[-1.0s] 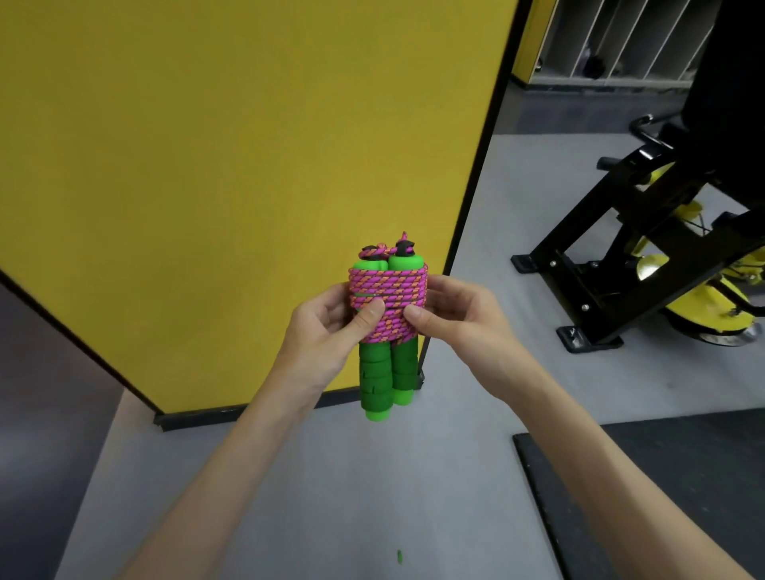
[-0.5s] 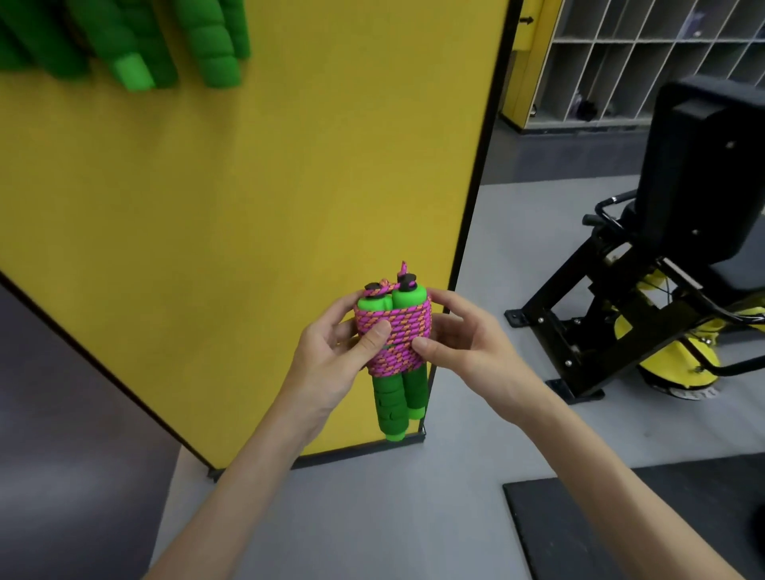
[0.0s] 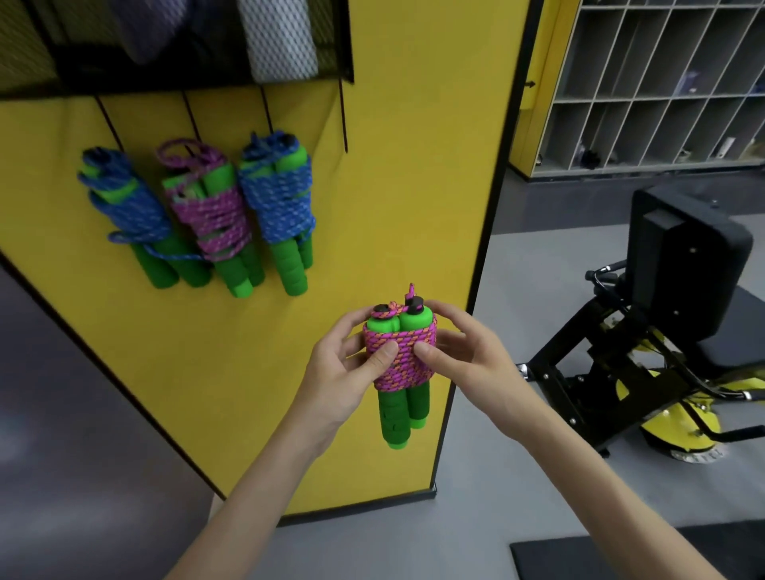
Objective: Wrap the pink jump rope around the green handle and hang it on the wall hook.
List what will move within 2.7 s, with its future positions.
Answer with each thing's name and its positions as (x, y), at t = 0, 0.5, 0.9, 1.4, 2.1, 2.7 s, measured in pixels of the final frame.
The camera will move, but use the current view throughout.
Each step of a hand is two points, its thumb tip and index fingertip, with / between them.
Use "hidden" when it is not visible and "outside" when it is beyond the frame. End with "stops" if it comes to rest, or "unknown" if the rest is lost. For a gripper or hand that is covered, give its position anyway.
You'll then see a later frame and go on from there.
pink jump rope with green handles: (402, 370) (362, 241) (363, 198) (360, 194) (357, 196) (357, 204)
left hand: (398, 347)/(387, 308) (350, 212)/(334, 183) (352, 157)/(326, 134) (350, 155)/(326, 129) (344, 164)/(322, 133) (348, 173)/(323, 148)
right hand: (417, 344)/(416, 305) (370, 208)/(370, 170) (371, 158)/(373, 129) (368, 155)/(369, 125) (365, 162)/(363, 127) (366, 175)/(365, 143)

